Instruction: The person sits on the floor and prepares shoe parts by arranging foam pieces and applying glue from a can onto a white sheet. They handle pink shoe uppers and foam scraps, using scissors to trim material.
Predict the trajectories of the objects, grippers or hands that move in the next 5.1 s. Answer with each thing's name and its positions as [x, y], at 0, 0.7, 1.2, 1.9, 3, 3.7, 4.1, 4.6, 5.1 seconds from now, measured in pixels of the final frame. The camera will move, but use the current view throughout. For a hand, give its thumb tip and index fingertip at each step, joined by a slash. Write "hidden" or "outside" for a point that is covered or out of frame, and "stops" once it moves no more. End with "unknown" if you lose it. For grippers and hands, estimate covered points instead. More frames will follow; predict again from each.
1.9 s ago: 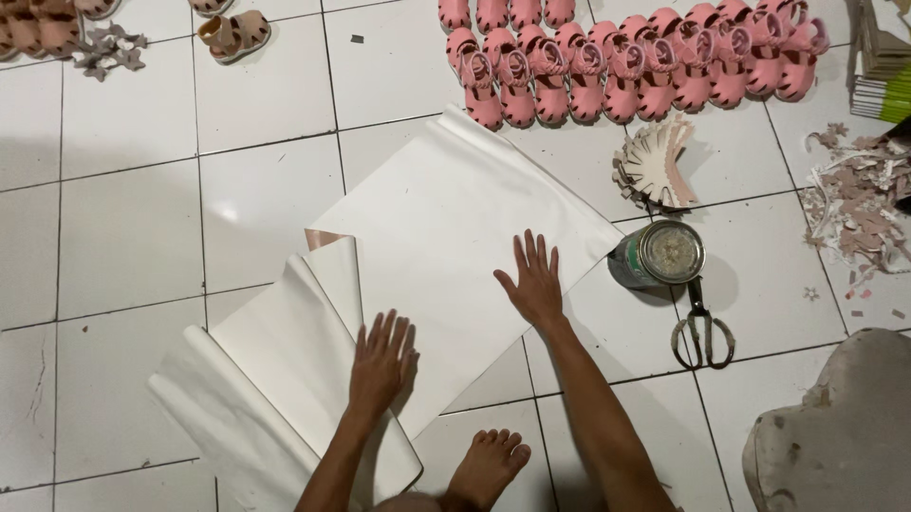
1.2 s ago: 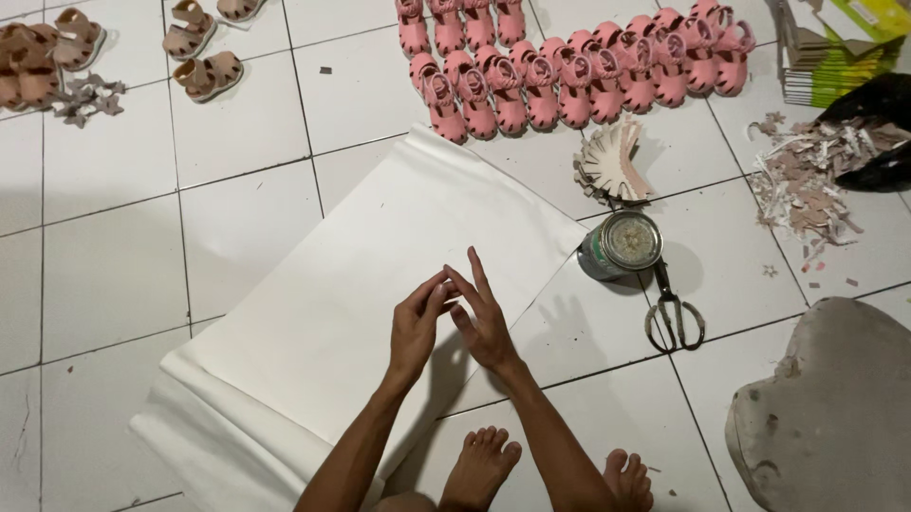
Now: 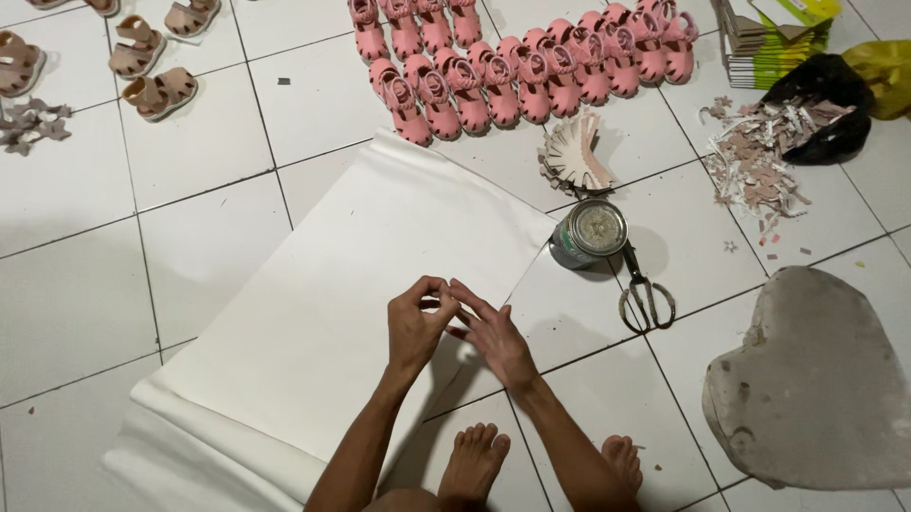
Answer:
black and green glue can: [582, 236] [582, 236] [582, 236] [582, 236] [582, 236] [562, 289] [560, 293] [564, 300] [582, 313]
round metal can lid: [598, 228] [598, 228] [598, 228] [598, 228] [598, 228] [568, 280] [570, 285] [579, 289] [622, 269]
left hand: [449, 292]/[451, 291] [539, 272]/[524, 285] [660, 208]/[653, 218] [569, 187]/[567, 177] [559, 233]/[556, 246] [567, 321]/[549, 258] [566, 324]/[553, 262] [573, 335]/[560, 269] [572, 346]/[569, 279]
right hand: [509, 306]/[454, 289] [598, 339]/[601, 335] [658, 224]/[651, 206] [550, 229]/[569, 165] [590, 237]/[577, 207] [553, 314]/[563, 248] [557, 318]/[568, 252] [574, 323]/[580, 262] [627, 250]/[611, 263]

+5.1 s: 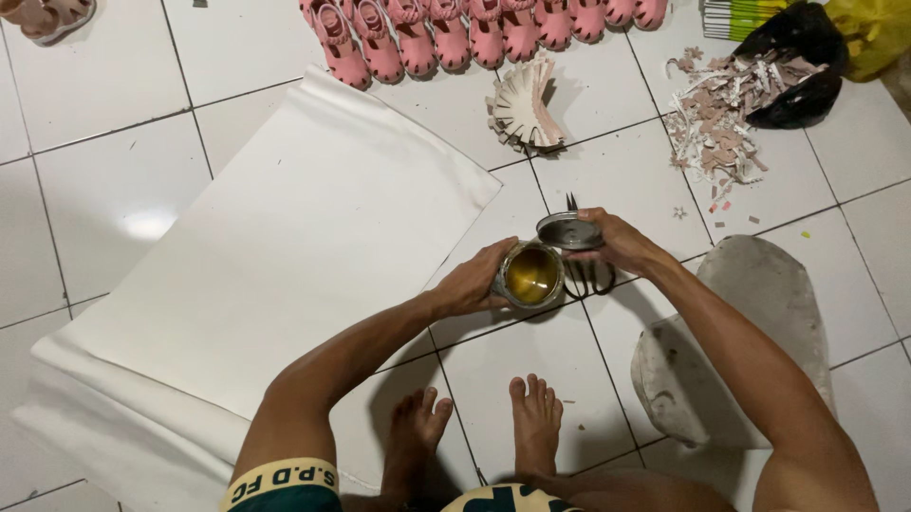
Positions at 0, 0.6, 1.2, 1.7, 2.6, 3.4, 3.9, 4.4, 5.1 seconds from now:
black and green glue can: [528, 276] [446, 296] [402, 184] [342, 125] [323, 87] [296, 60] [300, 65] [278, 48] [368, 131]
round metal can lid: [569, 232] [629, 236] stops
left hand: [515, 309]/[516, 241] [442, 342]/[421, 258] [388, 251]/[335, 177] [270, 128]/[335, 113] [245, 87]/[309, 73] [214, 77]/[290, 54] [227, 79]/[281, 50] [189, 64]/[270, 44] [308, 123]/[361, 119]
right hand: [577, 212]/[564, 225] [627, 202]/[659, 211] [460, 203]/[440, 188] [435, 174]/[395, 152] [406, 223]/[391, 184] [399, 231]/[384, 192] [396, 236]/[381, 200] [397, 237]/[379, 203] [380, 218]/[400, 205]

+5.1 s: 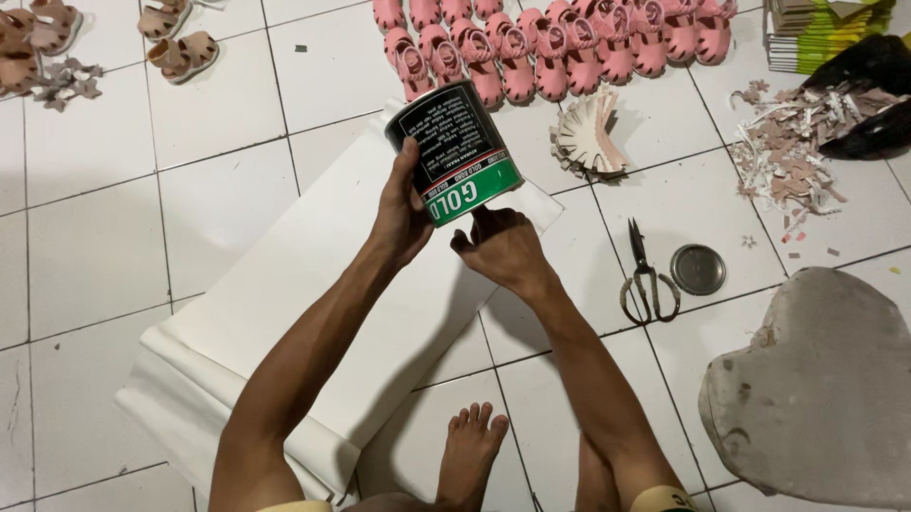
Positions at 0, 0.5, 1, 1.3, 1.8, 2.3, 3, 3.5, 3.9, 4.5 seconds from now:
black and green glue can: [453, 154] [461, 199] [486, 204] [480, 209] [475, 210] [474, 211] [466, 208] stops
left hand: [405, 145]/[446, 143] [432, 194]/[445, 199] [467, 201]/[463, 204] [460, 206]/[469, 212] [452, 214]/[473, 223] [452, 210]/[474, 220] [447, 208]/[449, 214] [447, 213]/[448, 221] stops
right hand: [453, 234]/[472, 223] [516, 263]/[506, 233] [537, 256]/[543, 218] [533, 253]/[540, 223] [530, 260]/[533, 231] [532, 251]/[528, 225] [543, 233]/[539, 202] [528, 234]/[528, 203] [547, 254]/[546, 225] [527, 256]/[524, 225]

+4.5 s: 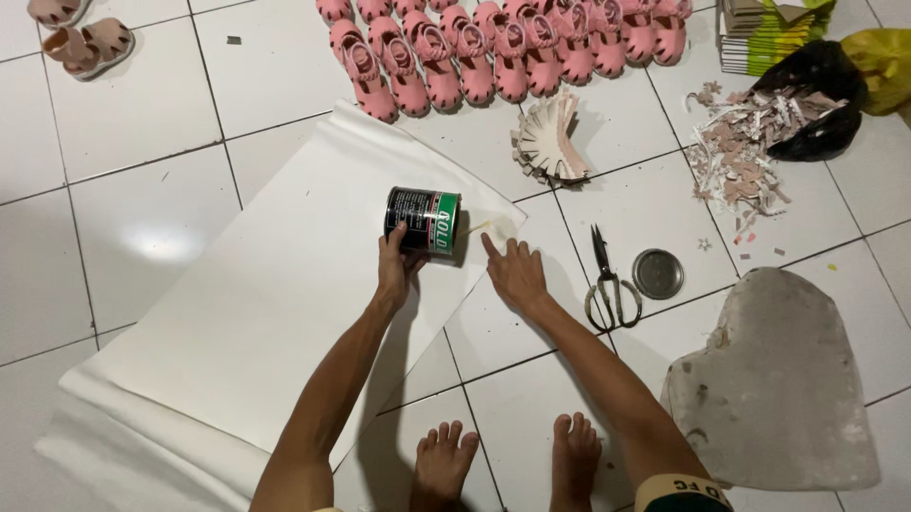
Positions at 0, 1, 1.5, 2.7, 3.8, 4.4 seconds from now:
black and green glue can: [423, 222] [412, 223] [413, 224] [422, 220] [407, 227] [404, 243]
left hand: [401, 224]/[404, 229] [393, 225]/[392, 232] [392, 229]/[392, 236] [400, 222]/[398, 225] [384, 228]/[382, 234] [382, 245]/[382, 248]
right hand: [490, 261]/[485, 229] [494, 239]/[497, 209] [501, 238]/[508, 210] [480, 251]/[468, 236] [475, 265]/[462, 239] [512, 257]/[498, 233]

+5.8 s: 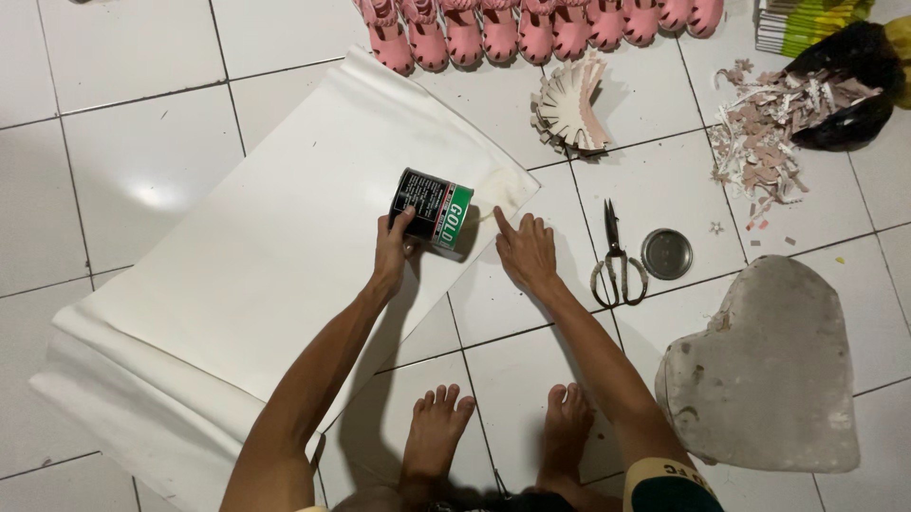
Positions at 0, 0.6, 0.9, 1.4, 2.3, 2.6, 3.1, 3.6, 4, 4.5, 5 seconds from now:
black and green glue can: [431, 209] [419, 210] [416, 214] [407, 214] [404, 216] [403, 216] [404, 217] [405, 217] [391, 220] stops
left hand: [410, 209]/[407, 215] [397, 210]/[392, 214] [393, 215]/[392, 220] [384, 214]/[389, 221] [378, 219]/[382, 224] [379, 218]/[385, 225] [380, 220]/[383, 225] [380, 221]/[383, 226] [367, 223]/[371, 231] stops
right hand: [500, 240]/[496, 208] [501, 252]/[477, 226] [478, 226]/[461, 200] [482, 267]/[468, 235] [467, 238]/[459, 208] [501, 231]/[496, 204] [506, 231]/[512, 202] [478, 257]/[475, 225] [460, 244]/[455, 214] [474, 240]/[474, 211] [459, 243]/[449, 215]

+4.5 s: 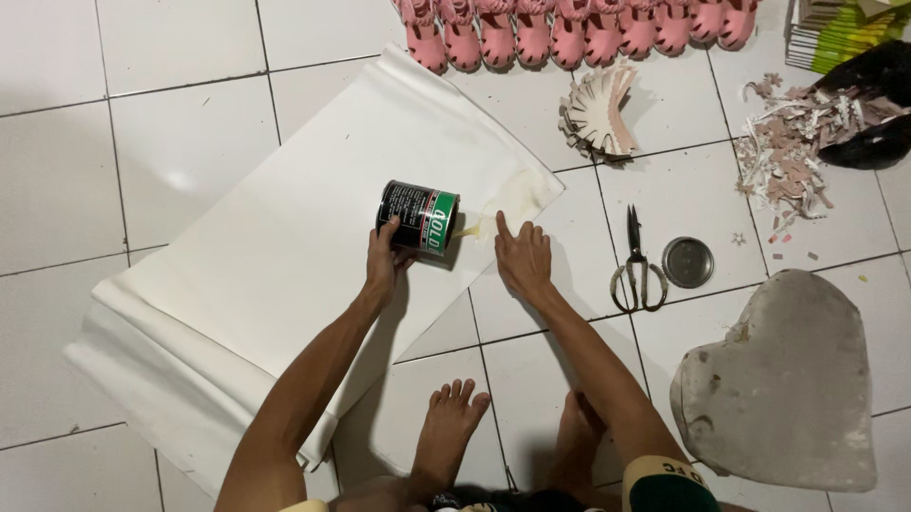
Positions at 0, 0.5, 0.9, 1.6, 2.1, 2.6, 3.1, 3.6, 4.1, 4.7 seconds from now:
left hand: [398, 211]/[400, 230] [395, 217]/[398, 226] [388, 225]/[392, 234] [388, 228]/[394, 234] [382, 220]/[387, 230] stops
right hand: [497, 239]/[498, 210] [482, 241]/[474, 213] [507, 257]/[497, 231] [498, 272]/[492, 241] [461, 246]/[463, 217] [478, 238]/[465, 207] [506, 266]/[493, 240] [478, 282]/[467, 254] [471, 263]/[453, 236] [472, 302]/[462, 275]

